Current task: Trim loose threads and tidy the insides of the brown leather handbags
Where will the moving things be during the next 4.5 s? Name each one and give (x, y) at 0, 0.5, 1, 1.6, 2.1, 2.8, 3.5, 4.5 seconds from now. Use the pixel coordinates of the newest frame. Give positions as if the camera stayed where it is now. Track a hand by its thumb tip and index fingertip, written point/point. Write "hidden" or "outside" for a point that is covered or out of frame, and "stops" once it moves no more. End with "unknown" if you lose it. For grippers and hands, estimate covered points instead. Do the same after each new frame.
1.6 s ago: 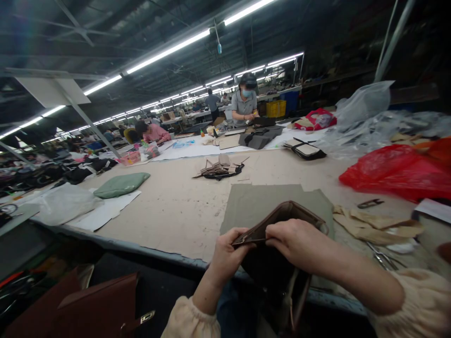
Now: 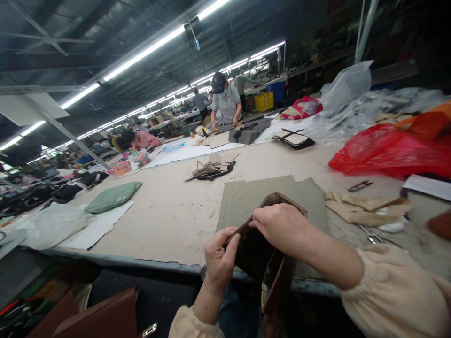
brown leather handbag: (269, 261) (268, 258) (272, 258) (273, 258) (274, 257) (277, 255) (275, 253) (278, 250)
left hand: (237, 237)/(240, 233) (237, 236)/(241, 234) (246, 228)/(249, 232) (243, 226)/(244, 235) (244, 228)/(246, 235) (250, 215)/(245, 222) (252, 216)/(248, 224) (262, 207)/(255, 212)
right hand: (254, 219)/(261, 224) (253, 219)/(253, 220) (255, 220)/(257, 219) (265, 213)/(268, 211) (264, 210)/(263, 211) (269, 229)/(260, 196) (274, 202)/(279, 205) (271, 200)/(274, 198)

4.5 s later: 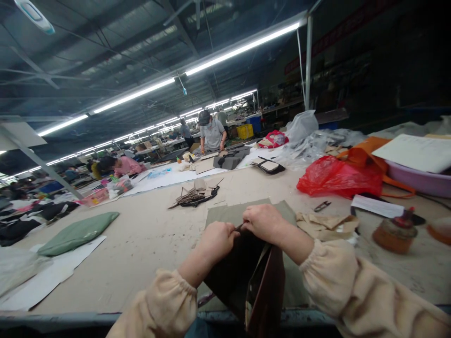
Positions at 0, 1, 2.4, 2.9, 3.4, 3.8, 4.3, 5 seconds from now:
brown leather handbag: (252, 277) (251, 274) (251, 272) (253, 288) (249, 280) (256, 270) (250, 265) (248, 264)
left hand: (237, 234)/(232, 239) (239, 235)/(234, 243) (245, 220)/(242, 225) (216, 234)/(215, 246) (209, 277)/(200, 305) (248, 255)/(248, 239) (241, 237)/(240, 241) (240, 235)/(239, 240)
right hand: (243, 226)/(246, 224) (253, 219)/(259, 222) (262, 319)/(264, 284) (309, 298)/(300, 243) (286, 241)/(271, 238) (271, 244)/(261, 231) (264, 237)/(260, 236) (267, 238)/(260, 239)

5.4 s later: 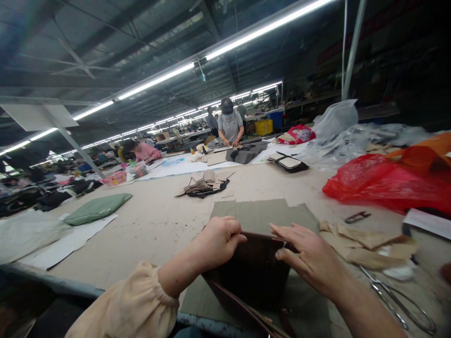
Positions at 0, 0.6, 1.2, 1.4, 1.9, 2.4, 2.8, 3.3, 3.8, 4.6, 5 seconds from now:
brown leather handbag: (250, 277) (249, 280) (246, 279) (248, 279) (265, 285) (277, 285) (274, 279) (264, 281) (266, 289) (273, 291) (267, 287)
left hand: (245, 238)/(242, 243) (245, 239)/(242, 244) (245, 238)/(238, 243) (243, 237)/(239, 242) (252, 248)/(250, 242) (264, 230)/(260, 232) (262, 228)/(259, 229) (261, 227)/(258, 228) (258, 225)/(258, 229) (261, 231)/(256, 228) (251, 267)/(238, 209)
right hand: (276, 250)/(268, 227) (268, 243)/(261, 243) (262, 261)/(259, 226) (258, 240)/(256, 237) (287, 245)/(291, 254) (302, 246)/(309, 259) (299, 251)/(305, 250) (269, 238)/(271, 225) (267, 229)/(279, 242) (271, 243)/(275, 240) (276, 234)/(290, 245)

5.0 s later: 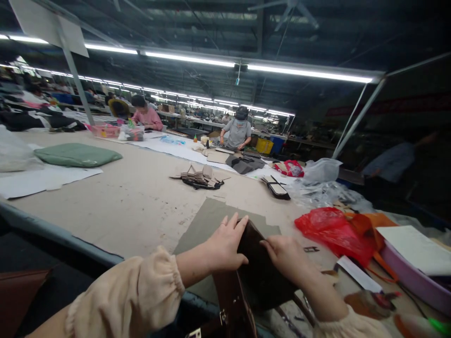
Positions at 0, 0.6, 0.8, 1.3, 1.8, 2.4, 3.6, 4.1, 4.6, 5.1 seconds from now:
brown leather handbag: (250, 274) (260, 294) (260, 291) (260, 285) (258, 284) (259, 284) (247, 280) (258, 285) (263, 286) (263, 284)
left hand: (245, 258)/(246, 215) (260, 247)/(266, 240) (258, 241)/(263, 238) (258, 235)/(262, 234) (252, 232)/(258, 226) (255, 235)/(261, 225) (232, 229)/(245, 222) (252, 237)/(251, 240) (249, 232)/(249, 235) (248, 230)/(248, 234)
right hand: (266, 242)/(271, 253) (277, 261)/(284, 274) (276, 260)/(285, 274) (271, 250)/(271, 246) (265, 240)/(266, 245) (268, 236)/(273, 247) (266, 239)/(269, 250) (272, 240)/(273, 250) (269, 242)/(263, 236) (271, 236)/(264, 245)

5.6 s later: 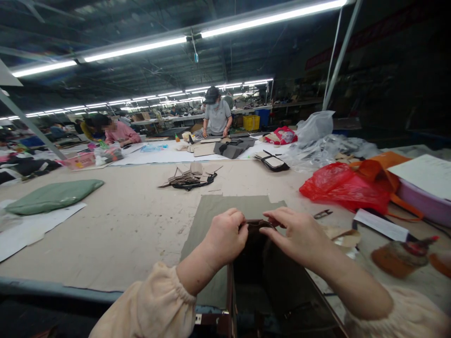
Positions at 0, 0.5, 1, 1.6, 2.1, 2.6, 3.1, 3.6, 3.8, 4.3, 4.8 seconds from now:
brown leather handbag: (273, 284) (273, 280) (272, 280) (269, 279) (268, 279) (266, 279) (263, 279) (262, 279) stops
left hand: (244, 224)/(245, 229) (243, 225)/(245, 229) (243, 224)/(244, 228) (243, 224)/(243, 229) (243, 223)/(244, 228) (243, 223)/(243, 226) (244, 233)/(238, 208) (245, 227)/(247, 216) (245, 225)/(251, 223) (246, 224)/(249, 228) (249, 237)/(247, 211)
right hand: (265, 228)/(264, 218) (267, 222)/(261, 223) (265, 222)/(261, 226) (259, 223)/(253, 222) (258, 221)/(255, 223) (258, 235)/(249, 218) (257, 223)/(252, 224) (256, 221)/(252, 223) (257, 222)/(252, 224) stops

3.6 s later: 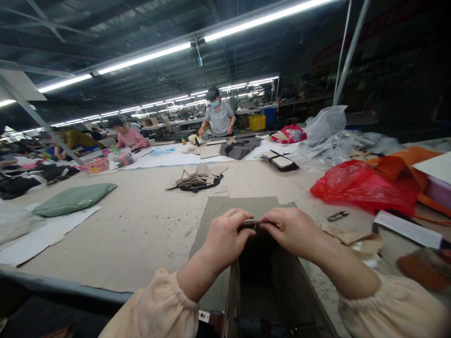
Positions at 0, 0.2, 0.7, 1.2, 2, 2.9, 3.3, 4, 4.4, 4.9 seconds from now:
brown leather handbag: (271, 286) (271, 287) (272, 286) (269, 285) (269, 285) (273, 278) (271, 273) (278, 275) (284, 277) (277, 277)
left hand: (252, 231)/(254, 219) (253, 229)/(259, 227) (253, 228)/(257, 232) (257, 241)/(254, 214) (255, 225)/(255, 224) (255, 223)/(257, 225) (256, 236)/(251, 225) (257, 231)/(256, 230) (255, 232)/(255, 224) (249, 235)/(246, 224)
right hand: (264, 224)/(260, 227) (265, 225)/(260, 227) (264, 225)/(263, 229) (265, 225)/(263, 230) (264, 224)/(262, 229) (275, 237)/(267, 217) (282, 231)/(270, 221) (289, 233)/(275, 218) (291, 233)/(276, 219) (285, 236)/(269, 220)

